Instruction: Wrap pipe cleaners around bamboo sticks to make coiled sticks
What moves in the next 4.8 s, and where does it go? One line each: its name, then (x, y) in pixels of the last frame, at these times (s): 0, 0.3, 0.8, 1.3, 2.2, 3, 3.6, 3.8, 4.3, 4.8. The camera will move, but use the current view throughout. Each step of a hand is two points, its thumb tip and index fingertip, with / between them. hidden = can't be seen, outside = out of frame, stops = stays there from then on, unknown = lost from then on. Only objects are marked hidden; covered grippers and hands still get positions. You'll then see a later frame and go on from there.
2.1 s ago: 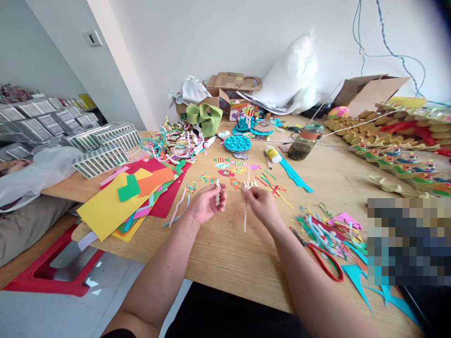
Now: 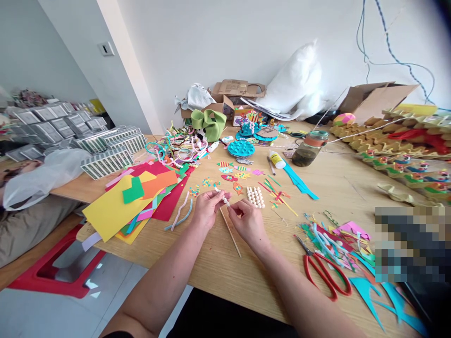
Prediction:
pale pink coiled pipe cleaner: (223, 197) (222, 198) (221, 199) (223, 196) (221, 196) (221, 200) (233, 215) (235, 219) (233, 217) (228, 208)
left hand: (227, 192)/(225, 194) (226, 192)/(224, 193) (223, 192)/(222, 192) (226, 193)/(224, 192) (222, 191)/(222, 190) (222, 192)/(226, 189) (239, 206)/(241, 208) (243, 211)/(239, 206) (243, 210)/(239, 208) (233, 198)/(230, 198)
right hand: (231, 208)/(231, 214) (231, 209)/(229, 214) (230, 210)/(228, 215) (229, 208)/(228, 213) (231, 212)/(231, 217) (235, 199)/(233, 205) (241, 198)/(242, 204) (240, 199)/(241, 205) (242, 195)/(244, 208) (241, 194)/(239, 200)

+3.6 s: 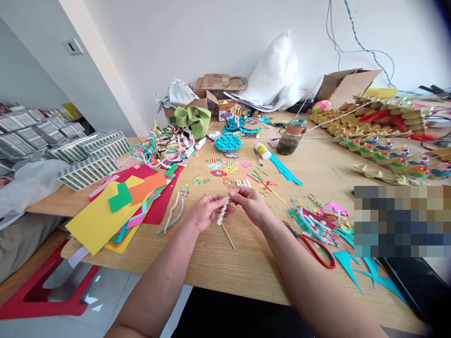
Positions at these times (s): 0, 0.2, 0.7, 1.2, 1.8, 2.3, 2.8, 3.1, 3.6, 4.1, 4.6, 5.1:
pale pink coiled pipe cleaner: (223, 210) (226, 213) (224, 212) (219, 203) (217, 193) (213, 185) (219, 187) (221, 188) (214, 186) (229, 194) (236, 190) (239, 185)
left hand: (228, 200)/(231, 202) (232, 205)/(229, 201) (232, 203)/(229, 202) (222, 193)/(220, 193) (215, 188)/(217, 190) (222, 194)/(220, 193) (226, 196)/(224, 196) (226, 198)/(224, 198) (223, 196)/(222, 197) (230, 206)/(232, 206) (230, 198)/(227, 197) (229, 197)/(229, 195)
right hand: (229, 193)/(231, 198) (228, 193)/(231, 199) (230, 189)/(233, 201) (229, 189)/(228, 195) (221, 199)/(223, 199) (223, 195)/(223, 199) (223, 199)/(223, 201) (224, 201)/(223, 203) (224, 196)/(223, 201) (227, 197)/(228, 199) (231, 190)/(234, 196) (228, 193)/(229, 197)

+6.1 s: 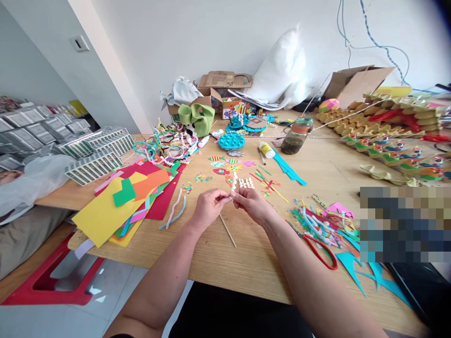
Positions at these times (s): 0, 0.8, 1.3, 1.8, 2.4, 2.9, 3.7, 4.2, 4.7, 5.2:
pale pink coiled pipe cleaner: (234, 183) (233, 182) (231, 182) (220, 195) (227, 210) (227, 208) (212, 188) (240, 170) (255, 180) (253, 179)
left hand: (230, 199)/(231, 199) (230, 199)/(229, 201) (224, 193)/(224, 189) (223, 191)/(225, 193) (234, 204)/(235, 207) (234, 203)/(235, 206) (216, 185)/(215, 184) (216, 183)/(212, 180) (221, 188)/(219, 185) (217, 186)/(215, 184)
right hand: (230, 193)/(235, 202) (227, 195)/(232, 201) (225, 196)/(233, 201) (228, 191)/(228, 197) (229, 192)/(233, 201) (233, 188)/(235, 199) (220, 202)/(225, 203) (243, 187)/(243, 191) (262, 192)/(261, 198) (268, 185)/(267, 194)

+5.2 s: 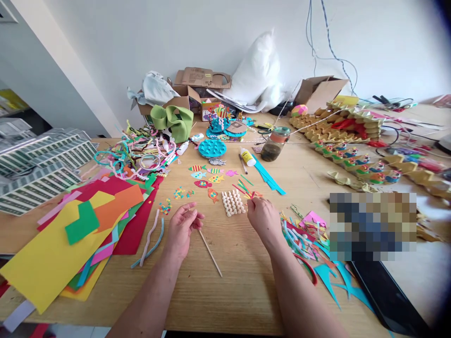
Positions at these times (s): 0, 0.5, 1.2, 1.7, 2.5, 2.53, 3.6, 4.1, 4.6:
bamboo stick: (208, 248) (208, 248) (208, 248) (208, 248) (208, 248) (208, 248) (208, 248) (208, 248) (197, 233)
light blue pipe cleaner: (156, 244) (156, 244) (154, 240) (130, 235) (212, 216) (212, 216) (211, 211) (243, 240) (208, 272)
left hand: (198, 211)/(195, 204) (117, 213)/(116, 207) (150, 248)/(150, 253) (129, 237)/(129, 238) (205, 223)/(204, 227) (205, 223)/(204, 227) (197, 223)/(200, 221) (197, 222)/(198, 220) (182, 213)/(182, 212)
right hand: (251, 201)/(250, 208) (201, 240)/(211, 242) (204, 242)/(211, 244) (204, 243)/(211, 246) (225, 209)/(221, 201) (225, 209)/(222, 202) (229, 204)/(230, 205) (233, 202)/(233, 205) (212, 240)/(212, 244)

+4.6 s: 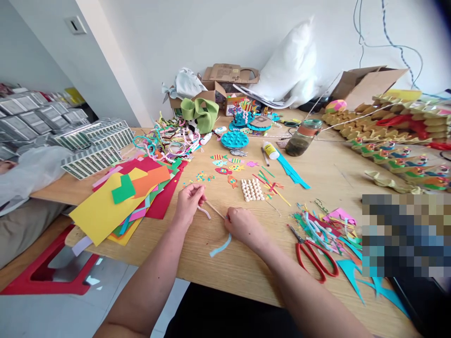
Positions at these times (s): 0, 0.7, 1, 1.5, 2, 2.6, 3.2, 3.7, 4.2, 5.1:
bamboo stick: (216, 210) (227, 213) (226, 192) (235, 199) (219, 225) (222, 201) (225, 202) (225, 199) (226, 200) (220, 209)
light blue pipe cleaner: (224, 246) (246, 225) (265, 213) (260, 215) (257, 221) (256, 219) (257, 219) (257, 220) (253, 218) (246, 223)
left hand: (206, 187)/(205, 189) (226, 208)/(232, 205) (216, 194)/(223, 193) (231, 205)/(228, 217) (232, 204)/(232, 185) (233, 199)/(234, 186) (231, 199)/(234, 188) (228, 199)/(237, 188) (223, 202)/(237, 188) (231, 195)/(231, 193)
right hand: (230, 218)/(229, 222) (232, 207)/(236, 210) (247, 185)/(248, 189) (248, 184)/(244, 188) (240, 190)/(237, 195) (239, 191)/(238, 193) (238, 191)/(237, 196) (238, 190)/(240, 195) (236, 191)/(239, 195) (232, 192)/(233, 197)

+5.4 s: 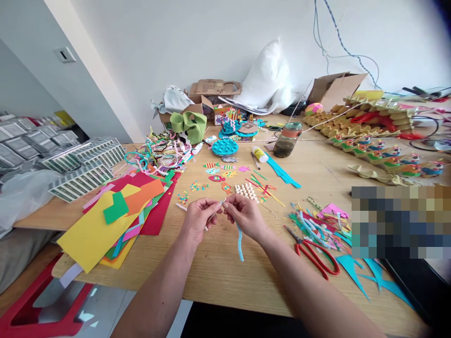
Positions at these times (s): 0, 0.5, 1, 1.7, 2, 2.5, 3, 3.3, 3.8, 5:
bamboo stick: (211, 219) (210, 217) (209, 214) (206, 216) (205, 217) (196, 228) (202, 223) (202, 224) (197, 227) (205, 226)
light blue pipe cleaner: (240, 234) (242, 230) (240, 229) (222, 223) (218, 220) (218, 189) (220, 187) (221, 188) (215, 192) (214, 200)
left hand: (222, 203)/(221, 206) (222, 203)/(219, 203) (220, 203)/(219, 203) (220, 203)/(217, 203) (221, 204)/(218, 205) (221, 209)/(224, 208) (225, 208)/(224, 208) (226, 208)/(224, 209) (223, 210)/(225, 213) (222, 213)/(220, 217)
right hand: (223, 203)/(224, 208) (223, 202)/(223, 208) (223, 203)/(224, 210) (226, 210)/(219, 208) (228, 211)/(218, 211) (226, 206)/(225, 210) (228, 205)/(227, 210) (228, 206)/(227, 210) (227, 207)/(226, 212) (228, 213)/(224, 217)

